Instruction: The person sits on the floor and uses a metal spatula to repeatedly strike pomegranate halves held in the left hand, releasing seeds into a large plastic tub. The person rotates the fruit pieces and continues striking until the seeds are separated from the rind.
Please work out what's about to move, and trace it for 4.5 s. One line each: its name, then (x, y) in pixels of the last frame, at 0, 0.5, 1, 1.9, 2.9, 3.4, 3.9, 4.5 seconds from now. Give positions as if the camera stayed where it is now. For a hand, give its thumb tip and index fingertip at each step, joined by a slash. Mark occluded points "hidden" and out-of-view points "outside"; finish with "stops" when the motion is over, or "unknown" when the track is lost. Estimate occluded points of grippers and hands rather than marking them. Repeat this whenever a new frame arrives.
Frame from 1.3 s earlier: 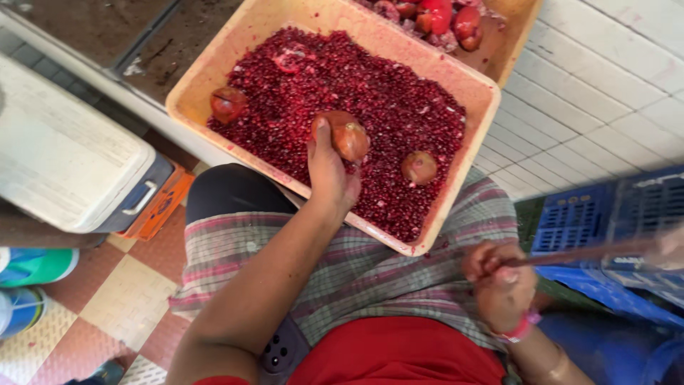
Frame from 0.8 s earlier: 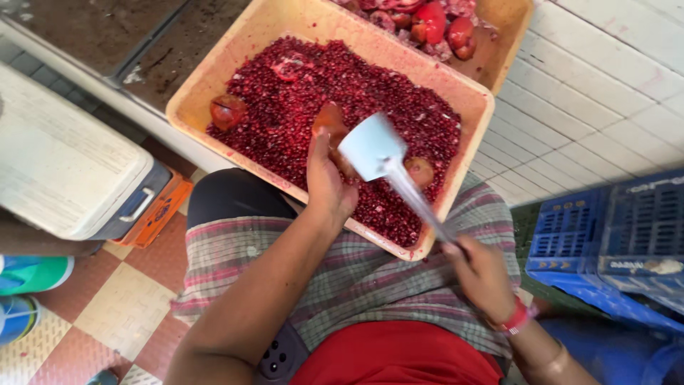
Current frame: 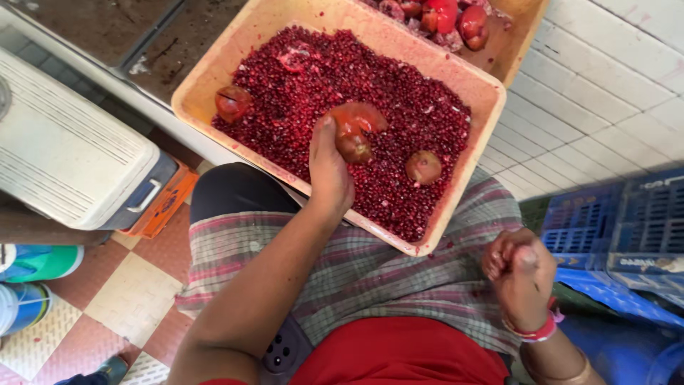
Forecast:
metal spatula: (397, 176) (395, 179) (420, 157) (504, 157) (382, 114) (421, 107) (439, 94) hidden
orange-red pomegranate half: (355, 128) (341, 124) (362, 141) hidden outside stops
brownish pomegranate half: (423, 167) (423, 167) (423, 167) (402, 175) (397, 189) (411, 186) (345, 163) (344, 158)
left hand: (323, 122)/(340, 113) (336, 121)/(338, 114) (332, 132)/(351, 127) (397, 179)/(402, 160) (398, 201)/(400, 170) (412, 190)/(408, 164) (300, 143)/(343, 140) (311, 140)/(341, 133)
right hand: (508, 241)/(494, 251) (461, 253)/(461, 257) (453, 240)/(452, 250) (474, 229)/(465, 242) (406, 204)/(402, 178) (418, 194)/(425, 172) (460, 202)/(443, 201) (460, 258)/(453, 257)

